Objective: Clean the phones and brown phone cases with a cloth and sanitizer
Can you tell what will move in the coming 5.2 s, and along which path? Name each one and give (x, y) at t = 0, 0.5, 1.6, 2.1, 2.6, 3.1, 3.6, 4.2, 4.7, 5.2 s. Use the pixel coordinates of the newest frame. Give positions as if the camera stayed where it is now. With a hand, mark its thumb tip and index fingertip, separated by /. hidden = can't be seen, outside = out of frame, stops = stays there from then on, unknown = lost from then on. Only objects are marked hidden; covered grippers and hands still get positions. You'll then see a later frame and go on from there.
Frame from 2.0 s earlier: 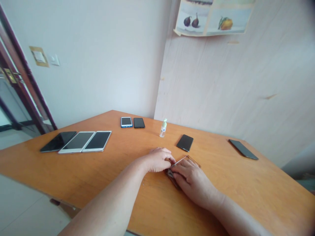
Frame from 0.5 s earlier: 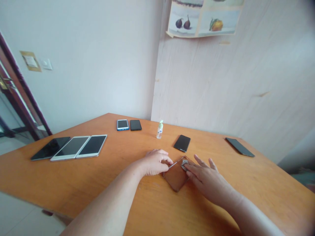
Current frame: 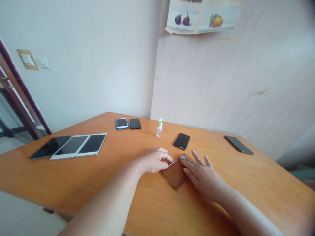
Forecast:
brown translucent phone case: (177, 172) (174, 171) (178, 169) (180, 162) (177, 169) (177, 169) (177, 169) (182, 158) (183, 158) (175, 170)
small grey cleaning cloth: (183, 159) (180, 156) (184, 162) (179, 171) (185, 165) (184, 164) (183, 165) (173, 166) (167, 166) (181, 155)
left hand: (166, 166)/(173, 164) (165, 165)/(174, 160) (170, 172)/(175, 162) (170, 172)/(175, 163) (170, 172)/(175, 162) (170, 172)/(175, 162) (170, 172)/(175, 163) (162, 167)/(168, 166) (163, 164)/(170, 167) (162, 169)/(168, 166)
right hand: (186, 170)/(179, 163) (181, 165)/(178, 157) (189, 168)/(187, 172) (185, 176)/(182, 182) (187, 171)/(186, 176) (186, 169)/(185, 173) (190, 164)/(187, 163) (178, 177)/(172, 171) (170, 178)/(165, 174) (181, 164)/(177, 160)

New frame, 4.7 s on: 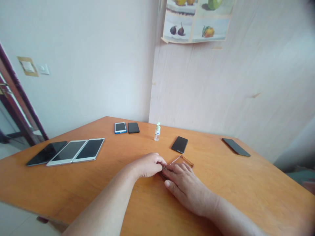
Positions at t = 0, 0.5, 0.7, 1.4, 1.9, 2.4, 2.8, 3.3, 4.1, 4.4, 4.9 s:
brown translucent phone case: (181, 162) (173, 175) (172, 174) (177, 172) (181, 170) (184, 166) (175, 166) (176, 169) (172, 170) (172, 172) (170, 173)
small grey cleaning cloth: (165, 170) (179, 159) (178, 159) (185, 166) (199, 153) (204, 148) (197, 153) (187, 165) (178, 170) (178, 168) (173, 166)
left hand: (161, 168)/(169, 171) (161, 173)/(166, 170) (160, 173)/(167, 170) (162, 171)/(169, 168) (174, 194)/(174, 183) (169, 155)/(167, 159) (165, 158)/(161, 159) (175, 186)/(171, 164) (174, 187)/(171, 166) (175, 188)/(172, 164) (175, 188)/(172, 154)
right hand: (168, 182)/(163, 178) (179, 168)/(175, 164) (178, 172)/(172, 165) (190, 168)/(186, 170) (208, 153)/(204, 148) (214, 149)/(212, 144) (207, 153)/(204, 148) (193, 162)/(189, 161) (183, 169)/(179, 171) (184, 169)/(177, 170) (180, 171)/(172, 167)

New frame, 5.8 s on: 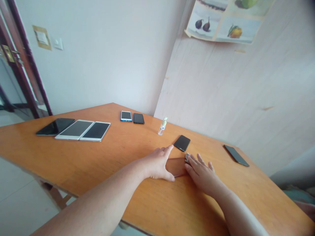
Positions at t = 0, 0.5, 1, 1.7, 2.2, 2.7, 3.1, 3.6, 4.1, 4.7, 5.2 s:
small grey cleaning cloth: (187, 157) (192, 160) (192, 161) (185, 166) (186, 165) (184, 161) (178, 165) (186, 160) (189, 161) (194, 161) (193, 160)
left hand: (176, 183)/(173, 146) (175, 182)/(173, 149) (173, 179)/(172, 152) (174, 177)/(172, 154) (174, 179)/(173, 154) (174, 179)/(173, 155) (173, 177)/(173, 154) (173, 179)/(175, 155) (173, 180)/(176, 156) (174, 179)/(174, 155) (172, 175)/(167, 161)
right hand: (187, 166)/(185, 156) (189, 168)/(188, 158) (189, 170)/(188, 159) (183, 179)/(176, 169) (194, 160)/(191, 158) (186, 165)/(183, 166) (182, 170)/(177, 173) (188, 167)/(184, 169) (193, 166)/(187, 164) (198, 162)/(195, 163) (195, 160)/(194, 162)

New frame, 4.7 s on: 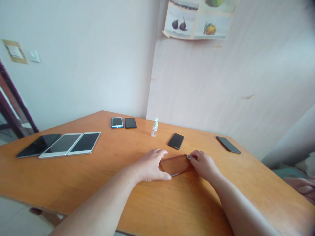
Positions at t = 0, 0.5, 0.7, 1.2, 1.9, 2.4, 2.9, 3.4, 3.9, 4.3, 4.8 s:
brown translucent phone case: (176, 165) (176, 165) (177, 160) (179, 154) (177, 155) (178, 154) (179, 154) (175, 144) (176, 142) stops
small grey cleaning cloth: (189, 157) (188, 157) (191, 151) (193, 149) (187, 151) (192, 148) (192, 145) (195, 147) (200, 144) (183, 155) (190, 148)
left hand: (170, 179)/(168, 155) (167, 175)/(162, 162) (165, 165)/(164, 156) (168, 160)/(168, 160) (169, 161)/(168, 163) (169, 159)/(168, 161) (169, 156)/(167, 156) (164, 148)/(162, 147) (164, 148)/(160, 145) (162, 146)/(158, 143) (165, 149)/(161, 145)
right hand: (192, 158)/(190, 159) (190, 157)/(189, 158) (192, 152)/(191, 154) (193, 146)/(189, 146) (190, 150)/(186, 152) (194, 148)/(190, 151) (194, 146)/(190, 146) (197, 145)/(195, 148) (201, 142)/(199, 140) (185, 153)/(181, 151) (193, 147)/(192, 148)

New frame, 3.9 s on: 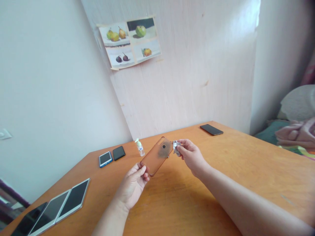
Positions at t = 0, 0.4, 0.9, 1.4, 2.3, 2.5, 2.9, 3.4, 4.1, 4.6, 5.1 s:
brown translucent phone case: (157, 156) (154, 155) (154, 155) (156, 155) (159, 156) (157, 154) (159, 157) (158, 157) (161, 161) (162, 160) (163, 167)
small grey cleaning cloth: (177, 147) (163, 168) (169, 156) (169, 158) (172, 149) (162, 167) (173, 149) (170, 153) (176, 154) (186, 144) (183, 145)
left hand: (147, 168)/(144, 166) (145, 167)/(142, 165) (147, 169)/(145, 166) (150, 170)/(147, 168) (153, 171)/(150, 170) (152, 169)/(149, 169) (154, 172)/(151, 171) (154, 171)/(151, 171) (156, 173)/(153, 174) (155, 173)/(152, 174) (155, 175)/(153, 175)
right hand: (176, 146)/(176, 144) (163, 165)/(162, 163) (170, 154)/(171, 155) (170, 155)/(173, 157) (174, 150)/(178, 152) (162, 170)/(165, 168) (174, 150)/(179, 151) (170, 155)/(174, 156) (169, 157)/(172, 158) (181, 145)/(182, 145) (182, 146)/(183, 145)

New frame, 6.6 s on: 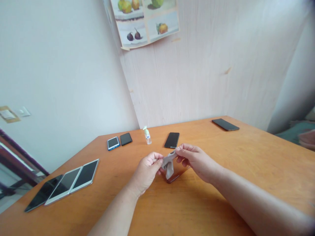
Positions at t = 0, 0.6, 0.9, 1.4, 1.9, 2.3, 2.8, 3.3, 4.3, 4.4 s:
small grey cleaning cloth: (169, 163) (175, 166) (170, 164) (163, 163) (171, 165) (168, 161) (169, 166) (171, 160) (185, 156) (180, 159)
left hand: (165, 160)/(165, 160) (170, 165)/(170, 163) (161, 156)/(162, 160) (158, 154)/(159, 155) (169, 164)/(167, 164) (163, 161)/(161, 162) (166, 163)/(165, 158) (168, 162)/(170, 161) (176, 184)/(165, 169) (176, 184)/(165, 169)
right hand: (176, 150)/(178, 156) (177, 147)/(179, 154) (178, 146)/(180, 153) (170, 164)/(171, 165) (172, 159)/(174, 163) (172, 157)/(171, 154) (170, 161)/(173, 159) (172, 160)/(171, 161) (186, 156)/(188, 159) (181, 160)/(181, 163)

